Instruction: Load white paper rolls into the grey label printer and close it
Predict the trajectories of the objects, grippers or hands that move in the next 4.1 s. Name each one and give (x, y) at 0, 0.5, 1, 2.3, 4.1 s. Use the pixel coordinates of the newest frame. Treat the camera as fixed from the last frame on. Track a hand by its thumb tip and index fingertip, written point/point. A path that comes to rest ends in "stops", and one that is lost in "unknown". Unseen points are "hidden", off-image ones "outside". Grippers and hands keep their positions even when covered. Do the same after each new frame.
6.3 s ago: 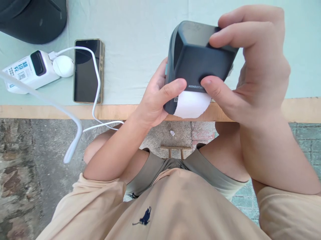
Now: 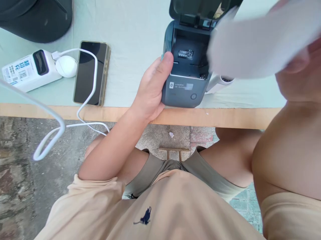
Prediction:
grey label printer: (188, 63) (187, 63) (188, 62) (191, 75) (199, 65)
white paper roll with narrow core: (242, 53) (280, 39) (254, 56) stops
white paper roll with wide black core: (221, 83) (221, 83) (221, 83) hidden (191, 95)
left hand: (170, 53)/(195, 53) (164, 49)/(193, 50) (165, 49)/(196, 47) (183, 60)/(186, 75) (189, 81)/(186, 59)

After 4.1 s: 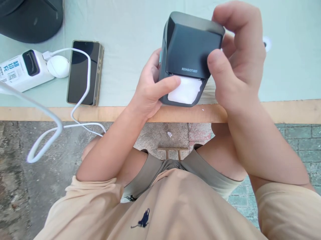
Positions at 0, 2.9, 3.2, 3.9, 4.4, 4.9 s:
grey label printer: (191, 59) (189, 62) (189, 61) (189, 63) (184, 66) (183, 69)
white paper roll with narrow core: (266, 45) (266, 45) (239, 55) hidden hidden hidden
white paper roll with wide black core: (185, 90) (299, 29) stops
left hand: (182, 75)/(178, 53) (173, 50)/(197, 53) (174, 51)/(195, 54) (174, 55)/(190, 57) (177, 59)/(181, 62) (175, 60)/(180, 63)

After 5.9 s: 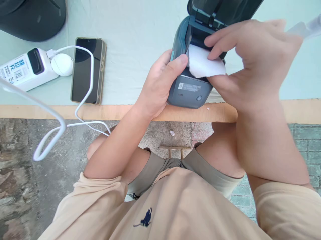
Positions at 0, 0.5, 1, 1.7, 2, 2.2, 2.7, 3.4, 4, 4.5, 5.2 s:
grey label printer: (195, 63) (197, 57) (196, 57) (195, 58) (197, 61) (199, 61) (201, 63) (204, 62) (204, 64) stops
white paper roll with narrow core: (206, 61) (196, 65) (196, 65) (197, 70) (198, 72) (198, 72) (200, 75) (194, 96) (193, 99) (193, 100) (196, 100)
left hand: (185, 55)/(191, 59) (195, 67)/(187, 48) (194, 73)/(186, 42) (193, 75)/(191, 44) (195, 79)/(195, 42) (195, 77)/(193, 42) (196, 77)/(196, 43) (200, 79)/(199, 47) (195, 70)/(194, 40) (193, 65)/(198, 54) (179, 42)/(208, 57)
right hand: (216, 66)/(215, 57) (201, 89)/(202, 80) (205, 83)/outside (203, 91)/outside unknown

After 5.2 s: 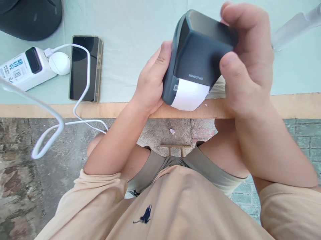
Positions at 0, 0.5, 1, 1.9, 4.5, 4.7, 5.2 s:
grey label printer: (197, 59) (202, 58) (196, 58) (195, 59) (192, 62) (189, 61) (193, 58)
white paper roll with narrow core: (191, 95) (191, 92) (197, 67) (282, 39) (247, 53) stops
white paper roll with wide black core: (297, 27) hidden hidden hidden (218, 39) (202, 48) (193, 66)
left hand: (172, 35)/(201, 50) (172, 34)/(205, 48) (182, 46)/(192, 53) (181, 46)/(195, 51) (181, 47)/(192, 50) (182, 44)/(188, 50) (192, 74)/(188, 49)
right hand: (227, 61)/(225, 15) (211, 87)/(244, 22) (246, 28)/(233, 26) (294, 25)/(260, 25) (221, 49)/(218, 41) (214, 60)/(206, 54) (201, 90)/(200, 79)

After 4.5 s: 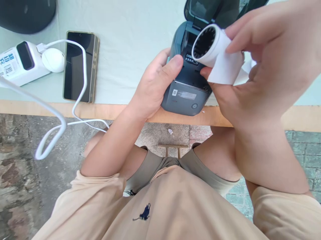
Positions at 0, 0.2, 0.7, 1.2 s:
white paper roll with wide black core: (218, 52) (202, 59) (192, 77) (195, 82)
left hand: (180, 56)/(191, 59) (180, 53)/(187, 60) (189, 84)/(187, 58) (187, 91)/(189, 58)
right hand: (221, 62)/(218, 53) (214, 72)/(205, 65) (198, 101)/(198, 90) (245, 71)/(277, 16)

